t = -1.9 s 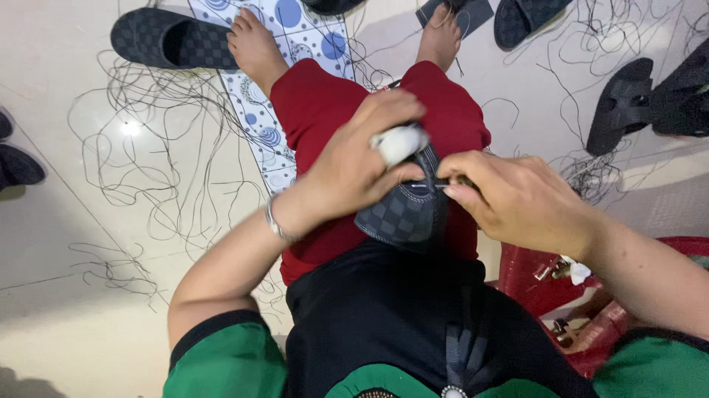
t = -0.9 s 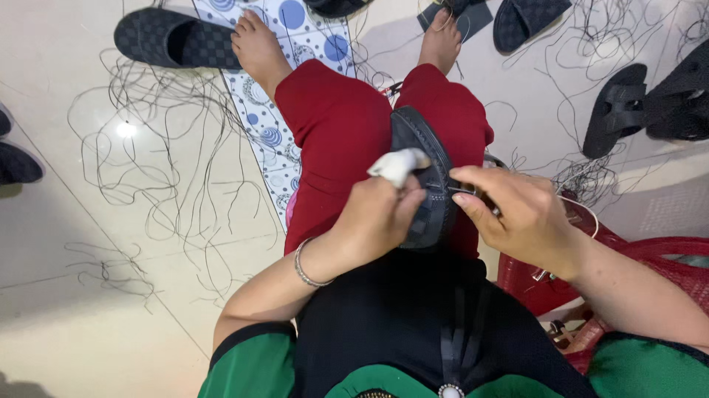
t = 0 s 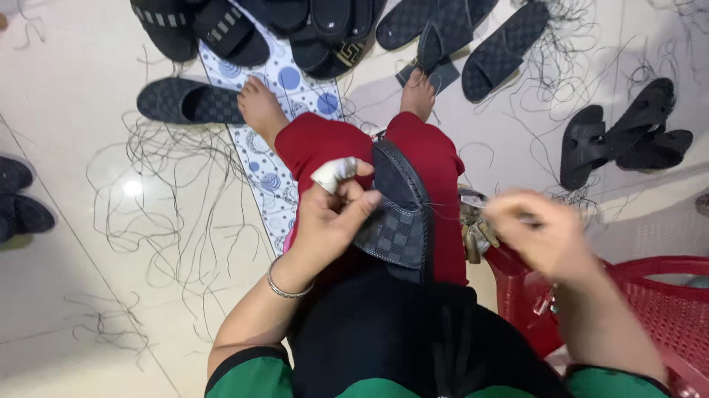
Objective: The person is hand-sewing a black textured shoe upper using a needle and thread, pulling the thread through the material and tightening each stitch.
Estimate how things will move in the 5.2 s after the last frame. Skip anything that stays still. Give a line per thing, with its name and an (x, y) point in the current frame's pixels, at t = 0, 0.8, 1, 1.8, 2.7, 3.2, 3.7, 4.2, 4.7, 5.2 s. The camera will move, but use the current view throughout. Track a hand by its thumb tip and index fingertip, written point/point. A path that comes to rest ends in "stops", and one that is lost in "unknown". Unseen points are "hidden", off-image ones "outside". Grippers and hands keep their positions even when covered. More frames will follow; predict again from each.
black checkered slide sandal: (399, 210) (398, 211) (400, 209) (400, 173) (395, 211) (403, 191) (404, 197) (403, 211) (411, 209) (401, 214)
metal-handled sewing awl: (530, 221) (654, 135) (631, 146) (491, 213) (424, 188) (429, 194) (432, 194) (430, 194) (497, 187) (485, 206)
black sewing thread: (445, 206) hidden hidden hidden hidden (413, 201) (409, 201) (402, 195) (450, 189) (433, 202)
left hand: (376, 193)/(369, 169) (360, 216)/(352, 221) (357, 230)/(366, 235) (421, 226)/(412, 182) (405, 177)/(410, 151) (408, 226)/(392, 224) (408, 223)/(381, 217) (395, 201)/(397, 190) (414, 207)/(409, 153) (399, 188)/(392, 166)
right hand: (498, 223)/(483, 213) (646, 121)/(640, 126) (594, 136)/(609, 114) (455, 211)/(443, 197) (439, 199)/(433, 187) (436, 195)/(440, 189) (435, 199)/(440, 189) (432, 199)/(425, 186) (477, 197)/(465, 185) (456, 198)/(452, 209)

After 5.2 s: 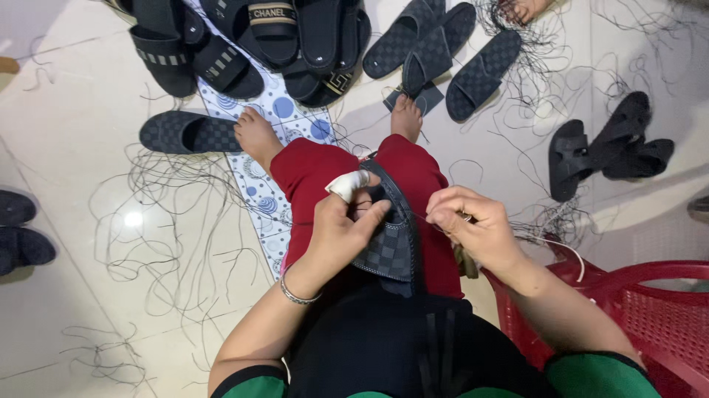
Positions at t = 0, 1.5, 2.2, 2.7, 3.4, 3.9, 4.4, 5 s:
black checkered slide sandal: (390, 230) (391, 227) (385, 223) (385, 223) (382, 238) (382, 222) (367, 243) (365, 255)
metal-handled sewing awl: (465, 217) (463, 247) (452, 237) (444, 230) hidden hidden (482, 227) (435, 252)
black sewing thread: (417, 216) (427, 241) (363, 202) (315, 172) (303, 240) hidden hidden hidden
left hand: (384, 204)/(376, 184) (366, 182)/(369, 174) (347, 240)/(343, 241) (222, 115)/(263, 129) (209, 241)/(238, 246) (155, 325)/(180, 326) (236, 279)/(222, 270) (376, 245)/(373, 213)
right hand: (437, 211)/(436, 221) (443, 248)/(438, 260) (593, 111)/(584, 110) (434, 189)/(435, 224) (385, 250)/(388, 181) (387, 247)/(407, 226) (463, 233)/(475, 191) (441, 276)/(403, 249)

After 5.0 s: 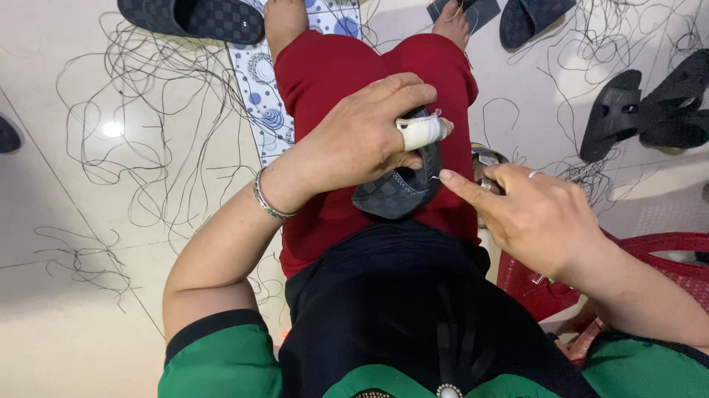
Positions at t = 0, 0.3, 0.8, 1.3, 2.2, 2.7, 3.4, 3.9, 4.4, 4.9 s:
black checkered slide sandal: (401, 177) (399, 169) (419, 130) (435, 132) (425, 146) (431, 139) (418, 142) (418, 142) (418, 142) (420, 153)
metal-handled sewing awl: (485, 184) (447, 170) (447, 158) (456, 151) (524, 192) (452, 180) (510, 173) (508, 170) (504, 165) (501, 160)
black sewing thread: hidden hidden hidden hidden (469, 182) hidden hidden (351, 101) (318, 153) hidden
left hand: (421, 164)/(429, 120) (425, 150)/(435, 108) (434, 186)/(404, 185) (416, 159)/(425, 151) (383, 137)/(383, 111) (422, 172)/(431, 124) (376, 160)/(410, 156) (257, 24)/(300, 34) (175, 106)/(182, 122) (442, 133)/(455, 103)
right hand: (484, 213)/(447, 176) (456, 177)/(448, 163) (453, 165)/(460, 163) (465, 160)/(462, 143) (507, 189)/(501, 214) (457, 188)/(443, 168) (519, 141)/(527, 109) (506, 113)/(495, 143) (523, 167)/(509, 131) (506, 186)/(463, 161)

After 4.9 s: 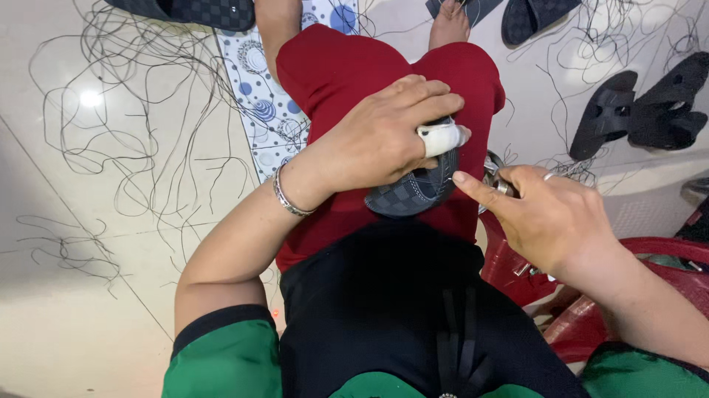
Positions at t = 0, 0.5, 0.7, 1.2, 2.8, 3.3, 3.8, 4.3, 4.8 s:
black checkered slide sandal: (417, 177) (435, 148) (431, 146) (428, 165) (414, 169) (414, 169) (417, 178) (434, 153) (436, 155)
metal-handled sewing awl: (496, 182) (462, 183) (453, 182) (514, 197) (499, 188) (500, 185) (500, 182) (466, 178) (456, 177)
black sewing thread: hidden hidden hidden (470, 189) (335, 134) (339, 162) (372, 166) (435, 173) hidden
left hand: (440, 161)/(456, 134) (440, 196)/(421, 164) (441, 213)/(425, 213) (410, 178)/(409, 160) (210, 44)/(261, 62) (168, 107)/(173, 122) (438, 167)/(449, 119) (445, 187)/(406, 198) (426, 192)/(418, 199)
right hand: (499, 209)/(458, 180) (459, 186)/(462, 175) (467, 188)/(463, 175) (541, 218)/(511, 185) (494, 147)/(480, 183) (510, 198)/(508, 168) (502, 210)/(463, 177) (459, 185)/(468, 169) (466, 182)/(462, 170)

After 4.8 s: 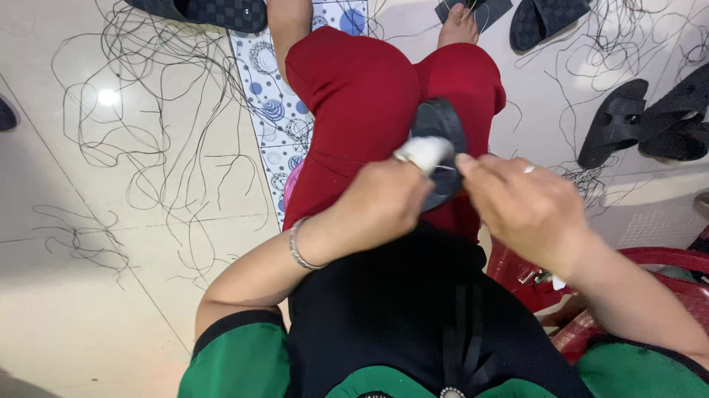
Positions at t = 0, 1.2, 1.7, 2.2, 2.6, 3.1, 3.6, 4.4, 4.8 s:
black checkered slide sandal: (438, 149) (413, 173) (423, 154) (431, 150) (422, 157) (430, 153) (413, 164) (431, 151) (429, 156)
metal-handled sewing awl: (456, 170) hidden (504, 169) (500, 191) (502, 186) (527, 198) (495, 181) (455, 173) (455, 172)
black sewing thread: hidden (456, 183) (477, 164) (388, 88) (377, 115) (455, 191) (417, 172) (355, 162) (355, 162)
left hand: (426, 185)/(418, 193) (397, 154)/(429, 126) (417, 171)/(403, 147) (437, 204)/(410, 180) (422, 223)/(390, 226) (398, 194)/(398, 182) (389, 159)/(350, 97) (427, 219)/(415, 223) (411, 215)/(402, 213)
right hand: (466, 175)/(462, 164) (553, 141)/(540, 139) (498, 159)/(478, 193) (496, 167)/(473, 197) (497, 163)/(472, 200) (491, 198)/(476, 172) (483, 201)/(458, 173) (471, 177)/(460, 156) (461, 176)/(457, 158)

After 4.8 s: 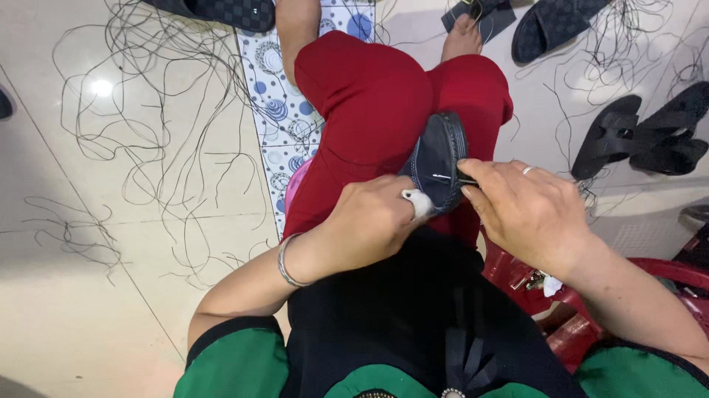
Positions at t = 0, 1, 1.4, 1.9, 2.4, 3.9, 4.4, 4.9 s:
black checkered slide sandal: (438, 163) (446, 157) (424, 171) (424, 171) (424, 171) (442, 163) (440, 172) (443, 161)
metal-handled sewing awl: (463, 179) (464, 203) (482, 191) (508, 173) hidden (474, 185) (576, 200) (469, 211)
black sewing thread: (366, 166) (363, 142) (368, 130) (374, 112) (357, 154) (452, 179) hidden hidden
left hand: (420, 220)/(410, 218) (438, 207)/(424, 205) (393, 213)/(370, 217) (312, 13)/(351, 34) (219, 94)/(222, 111) (427, 198)/(442, 189) (427, 171)/(426, 134) (436, 203)/(433, 160)
right hand: (469, 183)/(466, 166) (465, 219)/(453, 205) (639, 113)/(645, 107) (502, 146)/(499, 195) (514, 194)/(498, 165) (468, 190)/(472, 167) (550, 209)/(531, 171) (461, 216)/(452, 198)

